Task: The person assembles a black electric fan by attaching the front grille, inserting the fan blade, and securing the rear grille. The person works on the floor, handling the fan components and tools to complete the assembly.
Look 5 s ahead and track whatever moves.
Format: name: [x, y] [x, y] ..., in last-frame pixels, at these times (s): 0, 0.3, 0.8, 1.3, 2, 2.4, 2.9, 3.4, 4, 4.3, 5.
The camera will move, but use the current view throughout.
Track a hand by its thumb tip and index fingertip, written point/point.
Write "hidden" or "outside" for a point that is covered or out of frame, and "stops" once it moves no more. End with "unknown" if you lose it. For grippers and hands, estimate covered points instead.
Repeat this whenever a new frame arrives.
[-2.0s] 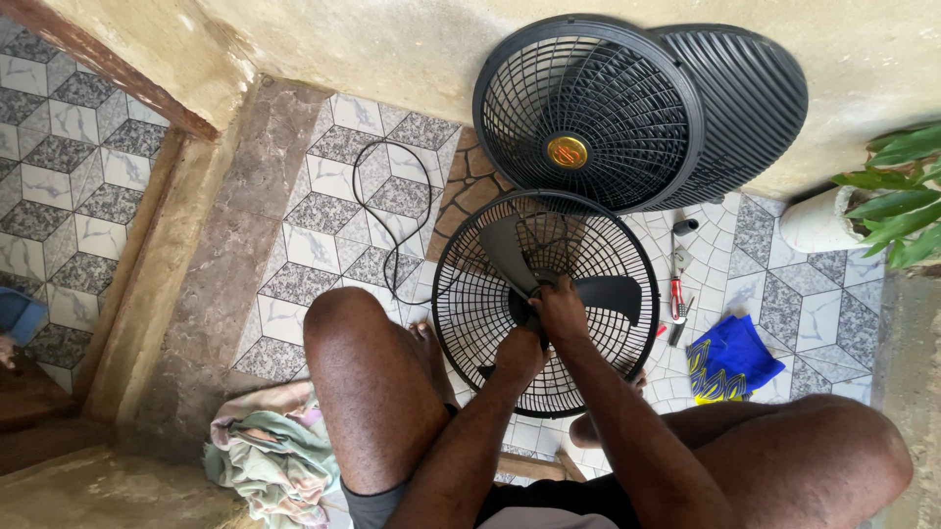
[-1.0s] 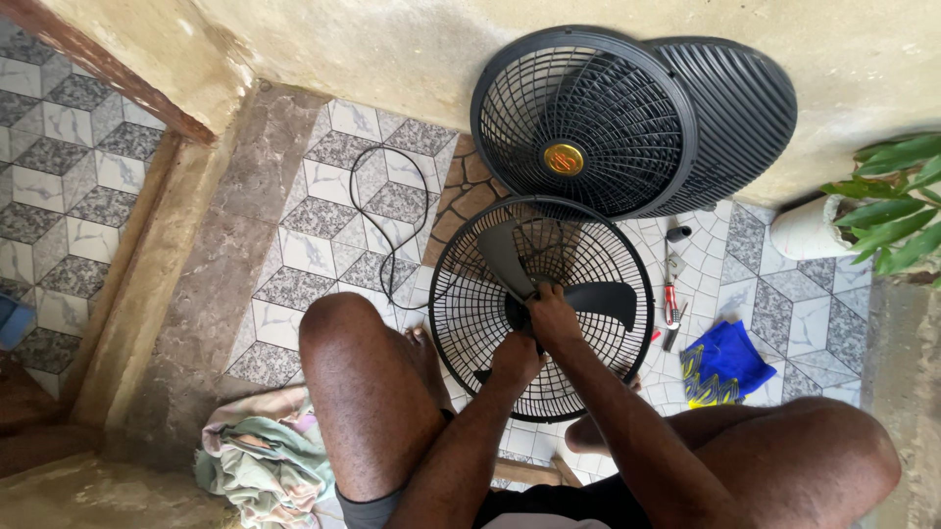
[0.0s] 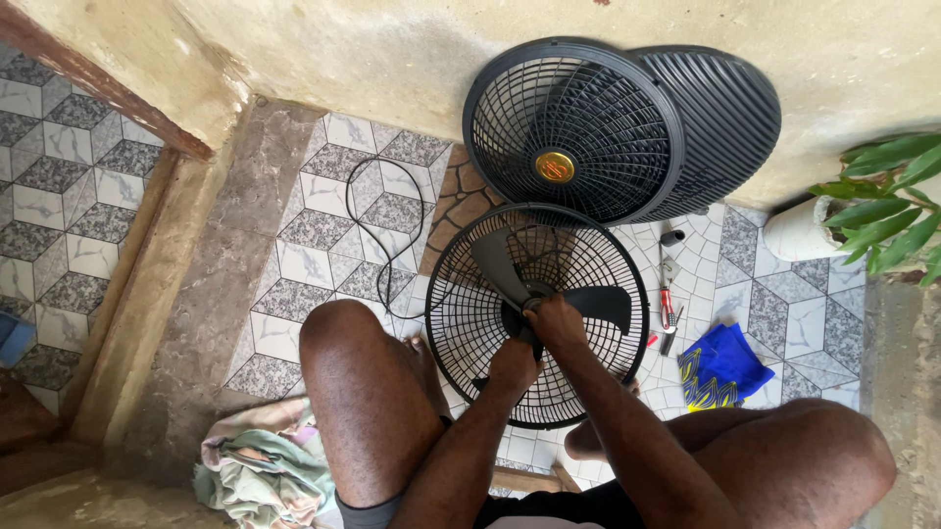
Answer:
right hand: [524, 316]/[549, 308] [532, 320]/[526, 303] [532, 318]/[529, 305] [526, 315]/[541, 302] [530, 325]/[528, 303] [522, 314]/[542, 304] [525, 317]/[527, 305] [527, 323]/[526, 301] stops

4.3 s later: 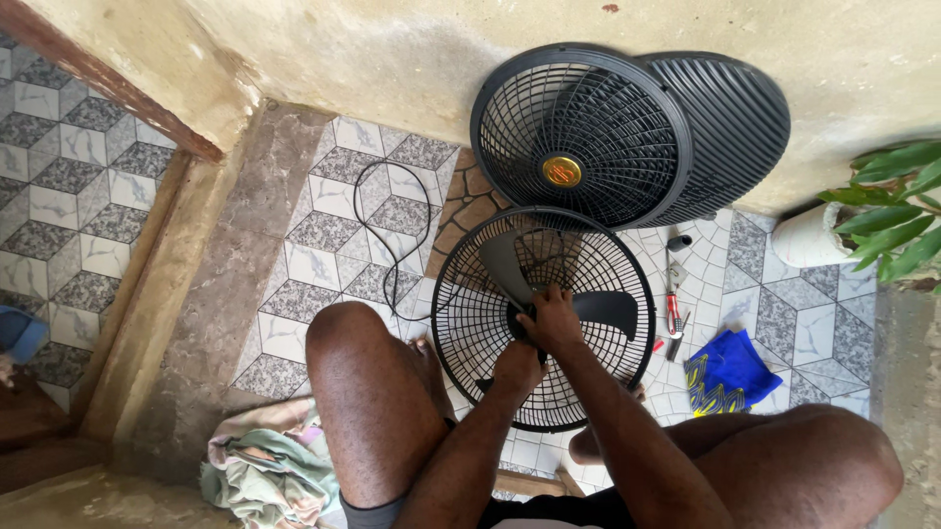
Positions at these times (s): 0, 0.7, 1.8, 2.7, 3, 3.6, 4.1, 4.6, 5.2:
black fan blade cap nut: hidden [539, 313] [536, 315] [536, 317] [536, 317] [549, 314] [577, 302] [576, 291] [570, 299]
left hand: [548, 367]/[532, 349] [551, 366]/[535, 350] [552, 369]/[534, 354] [553, 368]/[531, 359] [550, 368]/[535, 356] [552, 368]/[533, 359] [555, 353]/[520, 336] [563, 300]/[561, 282] [565, 303]/[565, 285]
right hand: [523, 319]/[535, 300] [535, 329]/[540, 299] [532, 330]/[542, 298] [531, 314]/[540, 295] [531, 328]/[540, 305] [542, 316]/[554, 304] [595, 290]/[572, 306] [597, 282]/[572, 298] [576, 296]/[573, 284]

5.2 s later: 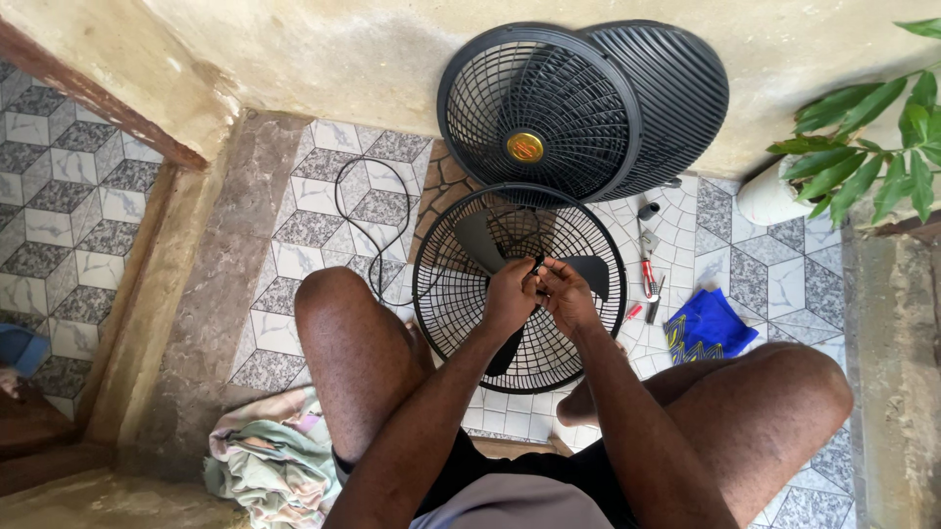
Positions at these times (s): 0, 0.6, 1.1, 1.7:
black fan blade cap nut: [540, 275] [572, 255] [625, 236] [619, 240]
left hand: [535, 278]/[534, 262] [570, 265]/[563, 256] [601, 240]/[595, 239] [606, 243]/[603, 239]
right hand: [545, 271]/[543, 261] [583, 263]/[577, 255] [624, 238]/[629, 233] [616, 241]/[627, 241]

